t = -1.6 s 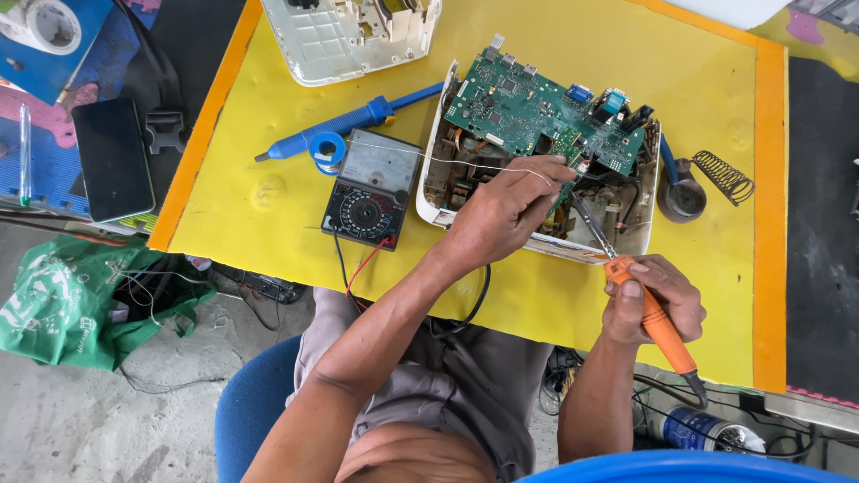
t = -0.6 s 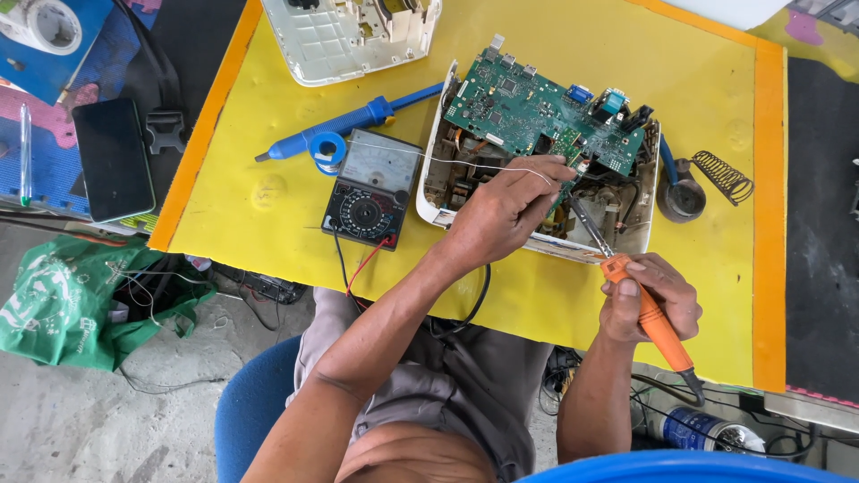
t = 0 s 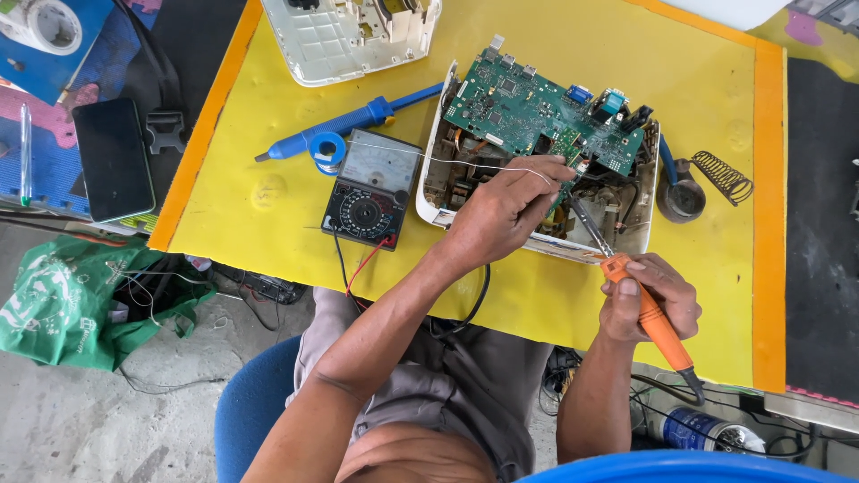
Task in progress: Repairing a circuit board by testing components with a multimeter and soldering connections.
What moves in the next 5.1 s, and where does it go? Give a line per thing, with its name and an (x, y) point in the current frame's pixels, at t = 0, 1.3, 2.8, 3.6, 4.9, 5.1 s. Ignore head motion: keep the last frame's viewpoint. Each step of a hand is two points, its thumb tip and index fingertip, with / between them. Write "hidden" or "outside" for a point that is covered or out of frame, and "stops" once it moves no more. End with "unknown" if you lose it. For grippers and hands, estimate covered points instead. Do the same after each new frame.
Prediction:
orange soldering iron: (640, 301) (638, 299) (797, 261) (783, 230) stops
small narrow green circuit board: (565, 158) (565, 159) (572, 156) (572, 178) (608, 112) (610, 111)
strand of solder wire: (463, 162) (463, 163) (465, 160) (469, 160) (471, 80) (472, 88)
left hand: (555, 195)/(556, 196) (555, 194)/(557, 195) (555, 195)/(563, 191) (560, 193)/(563, 189) (575, 99)/(581, 80) (589, 94)/(585, 77)
right hand: (628, 281)/(631, 272) (627, 281)/(633, 268) (800, 246)/(800, 259) (576, 201)/(565, 143) (618, 122)/(646, 94) (616, 121)/(644, 93)

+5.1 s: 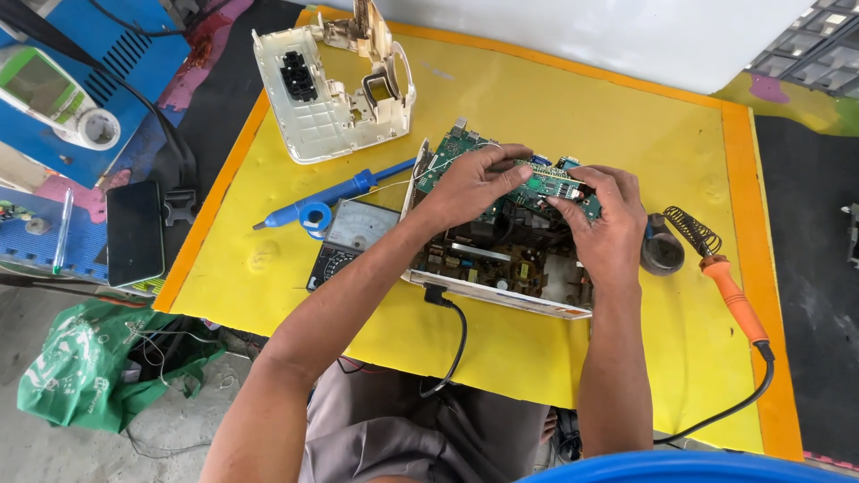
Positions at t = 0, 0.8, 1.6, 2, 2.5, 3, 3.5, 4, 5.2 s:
orange soldering iron: (727, 287) (727, 287) (699, 284) (623, 283) (583, 289) stops
small narrow green circuit board: (550, 182) (540, 182) (536, 180) (534, 178) (535, 182) stops
strand of solder wire: (429, 166) (407, 174) stops
left hand: (529, 169)/(531, 153) (514, 166)/(518, 145) (511, 160)/(516, 141) (514, 158)/(514, 137) (519, 165)/(517, 140) (519, 167)/(519, 141) stops
right hand: (555, 191)/(574, 168) (738, 294)/(729, 282) (691, 271)/(715, 261) (609, 275)/(628, 267) (567, 278)/(577, 270) (567, 281)/(579, 272) (572, 282)/(585, 273) (575, 282)/(589, 274) (569, 283)/(580, 273)

